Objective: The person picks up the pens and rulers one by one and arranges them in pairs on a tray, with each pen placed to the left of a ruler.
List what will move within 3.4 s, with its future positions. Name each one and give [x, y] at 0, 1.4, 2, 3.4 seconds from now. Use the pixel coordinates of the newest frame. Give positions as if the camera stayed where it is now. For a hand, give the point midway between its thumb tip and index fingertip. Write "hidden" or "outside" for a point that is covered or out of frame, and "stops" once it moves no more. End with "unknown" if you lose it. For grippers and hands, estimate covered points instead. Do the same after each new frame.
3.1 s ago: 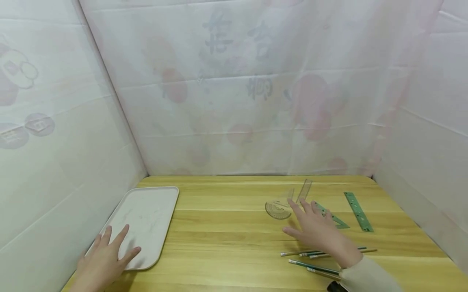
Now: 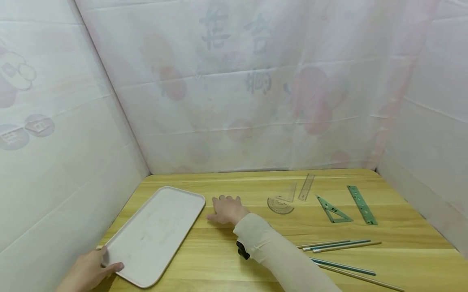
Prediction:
white tray: [156, 234] [170, 239] [186, 241] hidden
left hand: [117, 263] [130, 261] [147, 250] unknown
right hand: [216, 210] [230, 224] [246, 233] unknown

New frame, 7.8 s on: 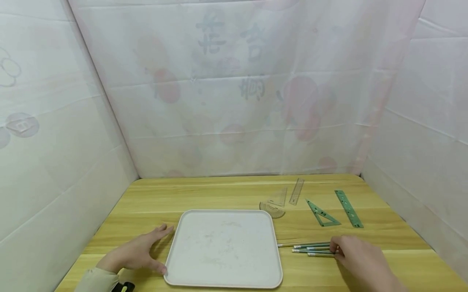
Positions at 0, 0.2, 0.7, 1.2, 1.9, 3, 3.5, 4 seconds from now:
yellow pencil: [341, 255] [341, 252] [342, 249] [343, 248] [350, 256] hidden hidden hidden
right hand: [343, 259] [345, 256] [345, 253] [344, 252] [356, 257] unknown

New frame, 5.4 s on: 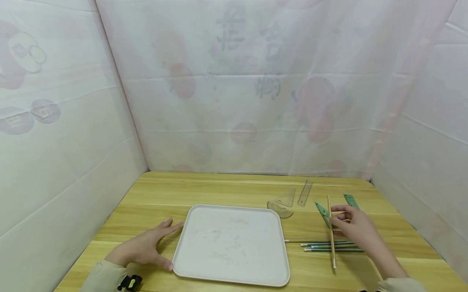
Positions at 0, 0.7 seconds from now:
yellow pencil: [331, 232] [305, 228]
right hand: [339, 215] [312, 212]

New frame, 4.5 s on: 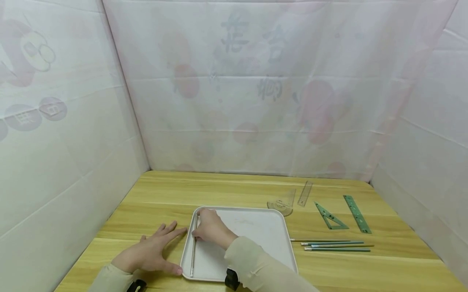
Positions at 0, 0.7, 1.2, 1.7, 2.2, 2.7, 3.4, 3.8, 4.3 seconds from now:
right hand: [201, 227] [199, 228] [199, 229] [196, 231] [201, 228] [216, 227] [236, 213] [250, 207] [271, 202]

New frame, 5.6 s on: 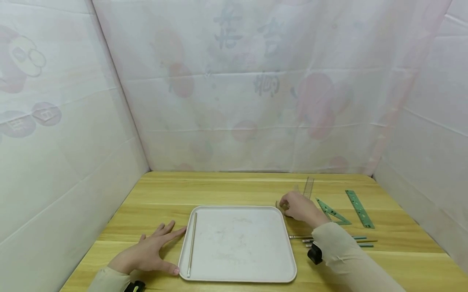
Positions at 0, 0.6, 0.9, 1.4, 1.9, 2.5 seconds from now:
right hand: [289, 211] [291, 209] [291, 208] [294, 208] [298, 205] [299, 204]

